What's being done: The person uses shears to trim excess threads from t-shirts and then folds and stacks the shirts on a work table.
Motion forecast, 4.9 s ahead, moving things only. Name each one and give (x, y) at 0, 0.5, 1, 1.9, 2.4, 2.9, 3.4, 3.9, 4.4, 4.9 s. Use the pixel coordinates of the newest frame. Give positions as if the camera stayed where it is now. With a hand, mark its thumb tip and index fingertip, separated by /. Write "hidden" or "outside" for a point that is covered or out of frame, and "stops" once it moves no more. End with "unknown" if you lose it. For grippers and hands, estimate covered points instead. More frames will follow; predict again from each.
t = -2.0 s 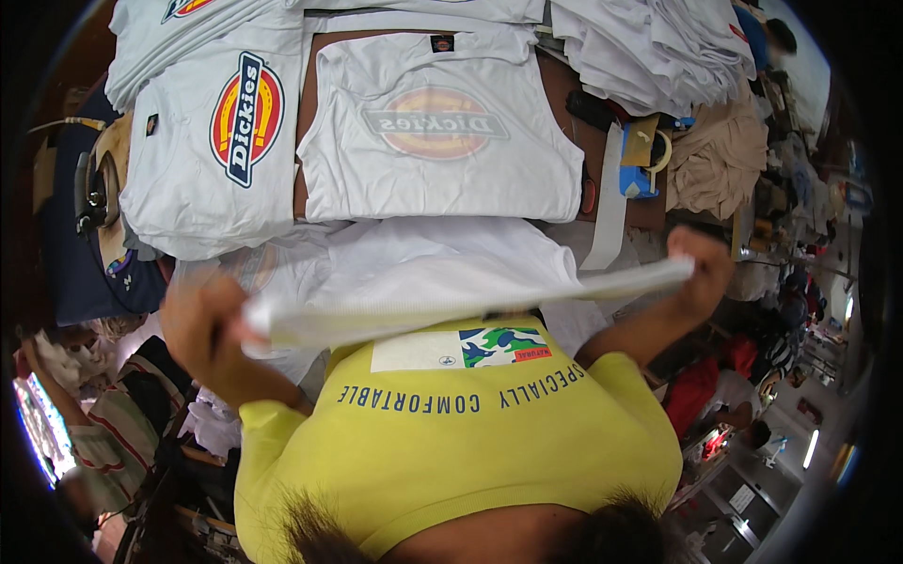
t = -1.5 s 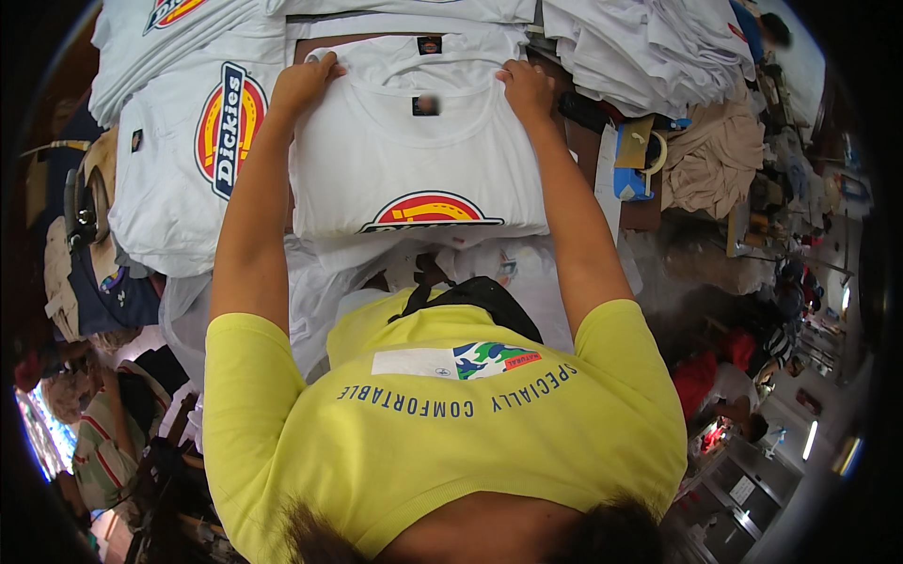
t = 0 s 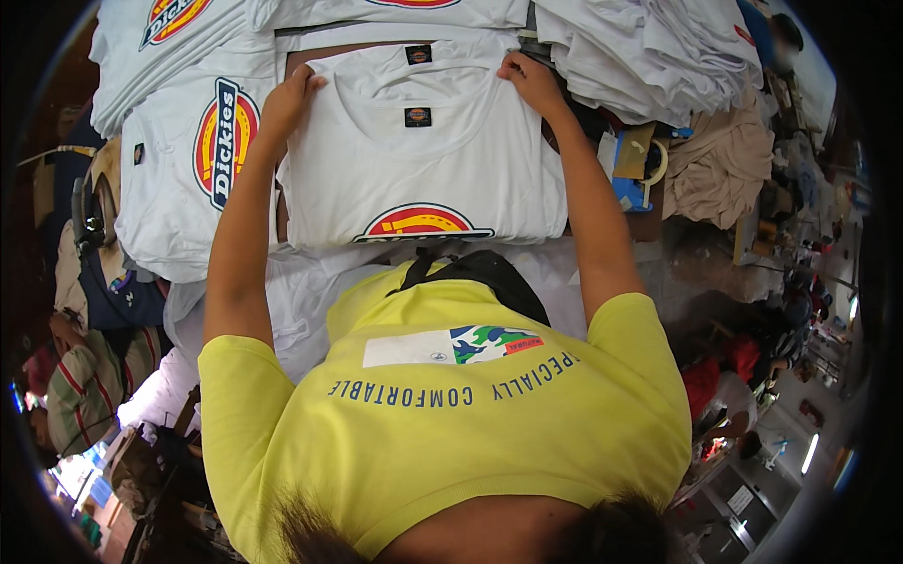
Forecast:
white Dickies tank top with bright logo: (420, 192) (421, 189) (421, 189) (418, 214) (418, 214) (425, 211) (422, 210) (419, 212) stops
shears with black and red handles: (576, 202) (576, 202) (576, 202) (576, 202) (576, 202) (577, 196) (582, 188) (601, 174) (426, 179) (411, 177)
left hand: (321, 80)/(309, 76) (311, 65)/(307, 68) (314, 68)/(305, 72) (306, 212)/(309, 206) (300, 210)/(306, 201) (360, 177)/(355, 170) (357, 182)/(353, 179) (370, 194)/(364, 188) stops
right hand: (498, 71)/(504, 68) (511, 61)/(517, 57) (509, 62)/(515, 59) (525, 197)/(518, 190) (524, 198)/(518, 190) (566, 202)/(576, 193) (573, 208)/(588, 191) (593, 192)/(604, 167) (459, 190)/(435, 165) (442, 182)/(420, 162)

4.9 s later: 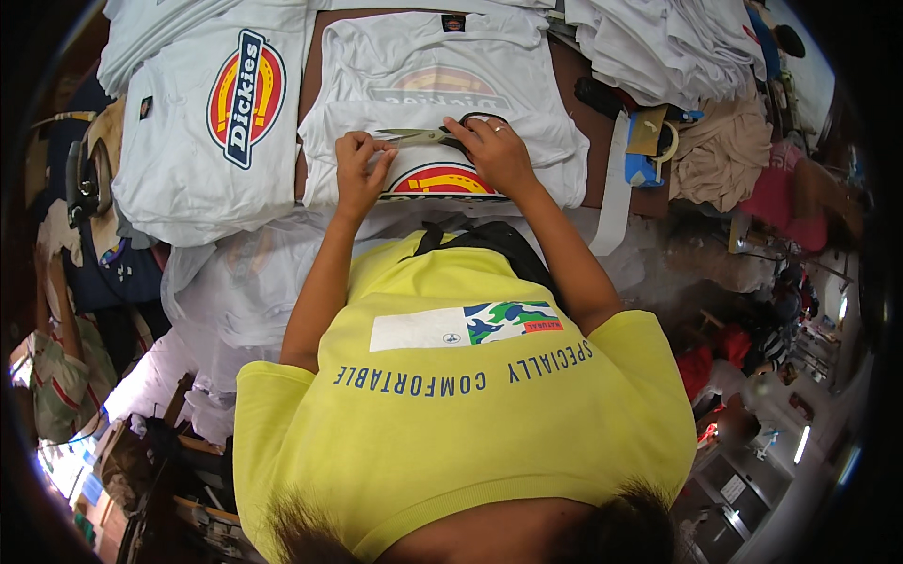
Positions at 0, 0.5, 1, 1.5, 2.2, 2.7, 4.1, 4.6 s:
white Dickies tank top with bright logo: (443, 173) (450, 171) (450, 170) (466, 167) (455, 178) (450, 176) (469, 171) (425, 176)
shears with black and red handles: (443, 135) (523, 119) (599, 155) (603, 172) stops
left hand: (393, 152)/(387, 148) (367, 152)/(363, 156) (528, 170)/(533, 150) (533, 68)/(534, 48) (401, 120)/(420, 120) (398, 122)/(408, 118) (533, 112)/(545, 87) (306, 212)/(291, 201)
right hand: (471, 144)/(451, 122) (536, 147)/(537, 116) (597, 179)/(606, 160) (540, 219)/(547, 211) (521, 241)/(520, 232) (515, 258)/(522, 235) (563, 220)/(564, 216) (362, 124)/(353, 114)

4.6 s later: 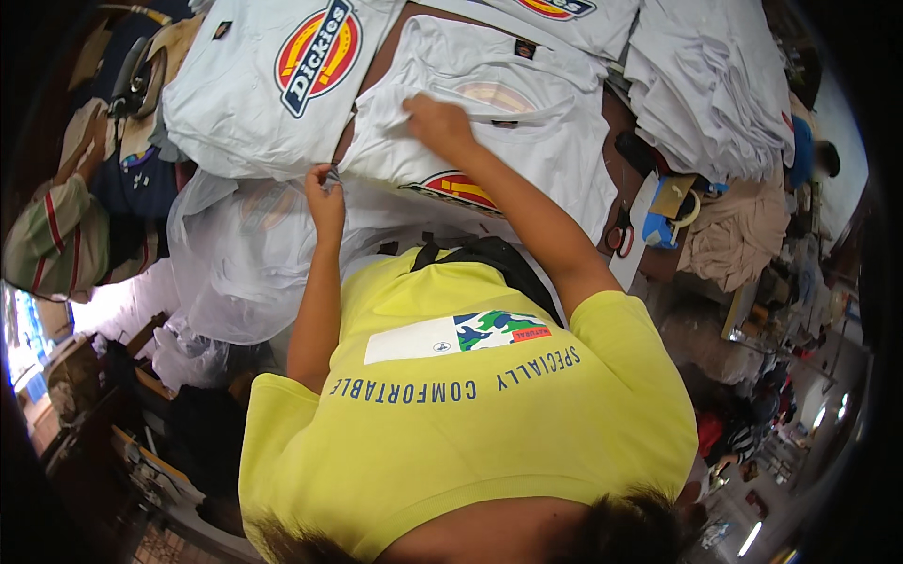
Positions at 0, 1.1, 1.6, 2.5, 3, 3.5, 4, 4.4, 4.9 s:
white Dickies tank top with bright logo: (459, 180) (479, 174) (486, 200) (494, 192) (482, 190) (505, 171) outside (562, 31) (485, 87)
left hand: (336, 182)/(325, 166) (381, 239)/(370, 212) (359, 214)/(346, 188) (379, 212)/(361, 181) (366, 167)/(362, 141) (241, 157)/(221, 147) unknown
right hand: (417, 113)/(412, 102) (585, 140)/(588, 147) (636, 220)/(638, 219) (625, 206)/(629, 205) (592, 139)/(613, 115) (711, 202)/(715, 188) unknown

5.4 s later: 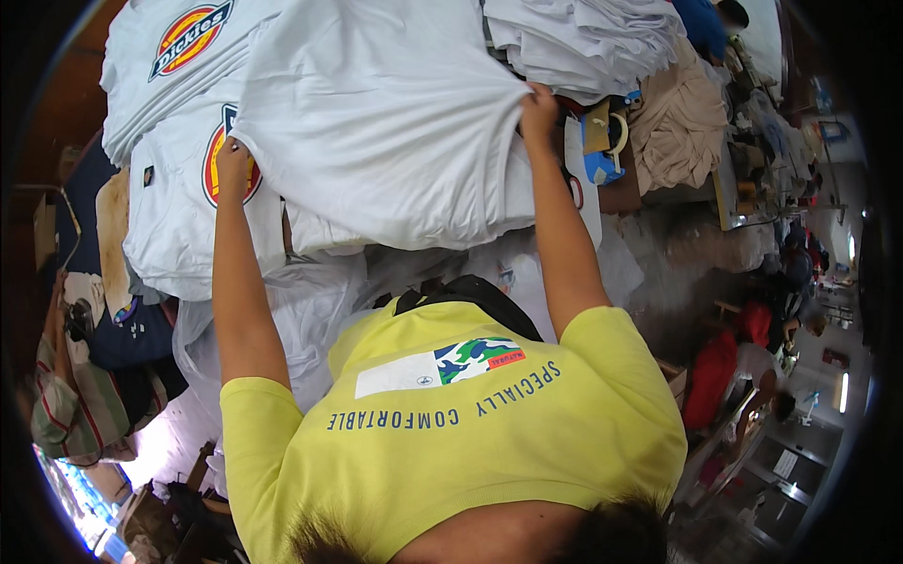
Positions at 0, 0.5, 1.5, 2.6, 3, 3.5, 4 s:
white Dickies tank top with bright logo: (381, 127) (405, 183) (400, 228) (375, 155) (242, 158) (159, 11) (180, 40)
left hand: (237, 148)/(238, 138) (227, 272)/(228, 265) (193, 344)/(193, 332) (205, 177)/(206, 157) (36, 342)/(23, 324) unknown
right hand: (517, 96)/(520, 84) (584, 204)/(576, 194) (640, 219)/(633, 208) (548, 102)/(533, 92) (712, 61)/(707, 33) unknown

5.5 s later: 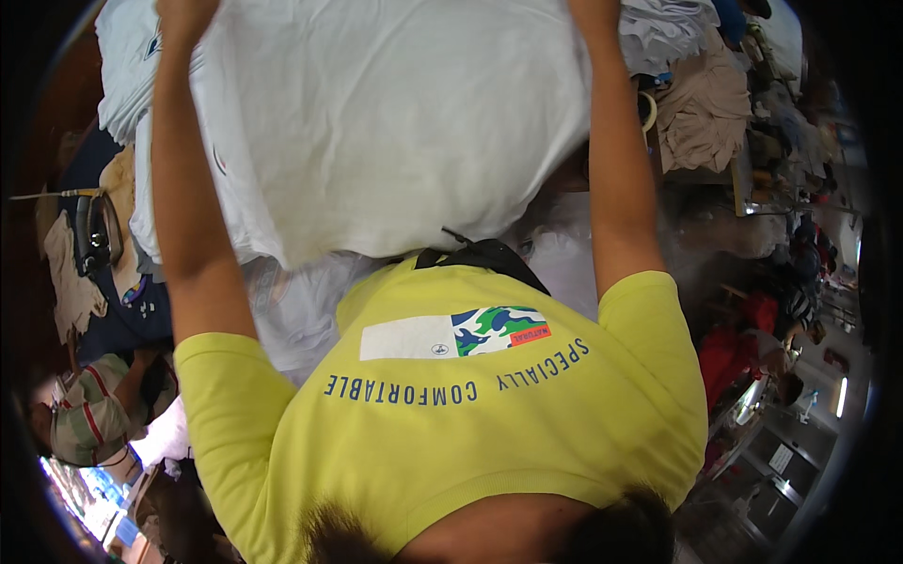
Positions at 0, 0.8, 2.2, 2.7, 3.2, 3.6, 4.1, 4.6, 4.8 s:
inside-out white Dickies tank top: (402, 120) (394, 104) (380, 83) (370, 81) (374, 83) (380, 82) (382, 89) stops
shears with black and red handles: (592, 161) (592, 161) (592, 161) (593, 157) (590, 149) (483, 171) (456, 178) stops
left hand: outside (333, 118)/(318, 96) (328, 155)/(314, 149) (364, 159)/(364, 160) (387, 159)/(384, 158) (399, 154)/(391, 141) (412, 174)/(404, 157) (412, 173)/(399, 155) (409, 172)/(393, 151)
right hand: outside (481, 91)/(485, 65) (534, 150)/(534, 135) (573, 157)/(572, 139) (587, 166)/(595, 146) (489, 195)/(488, 162) (467, 212)/(470, 168) (482, 212)/(472, 178) (478, 209)/(472, 172)

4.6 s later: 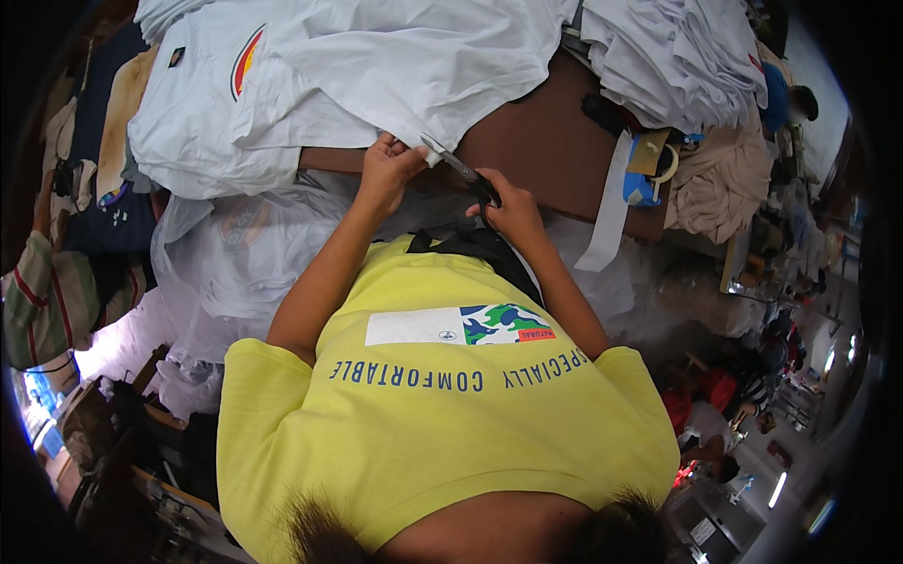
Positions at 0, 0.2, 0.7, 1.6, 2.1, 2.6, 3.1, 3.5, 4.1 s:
inside-out white Dickies tank top: (420, 63) (419, 62) (418, 60) (420, 58) (417, 56) (419, 53) (417, 48) stops
shears with black and red handles: (468, 173) (467, 171) (466, 170) (455, 155) (454, 153) (453, 147) (451, 141) (446, 139) (439, 134)
left hand: (422, 150)/(415, 129) (420, 148)/(411, 124) (424, 148)/(413, 123) (415, 139)/(406, 117) (411, 132)/(403, 115) (405, 123)/(398, 106) (409, 126)/(402, 108) (410, 128)/(402, 110) (411, 131)/(409, 116)
right hand: (479, 210)/(480, 175) (476, 206)/(482, 168) (466, 210)/(478, 170) (459, 193)/(468, 150) (459, 190)/(468, 151) (454, 186)/(467, 146) (447, 181)/(462, 140) (444, 177)/(459, 140) (437, 179)/(455, 133)

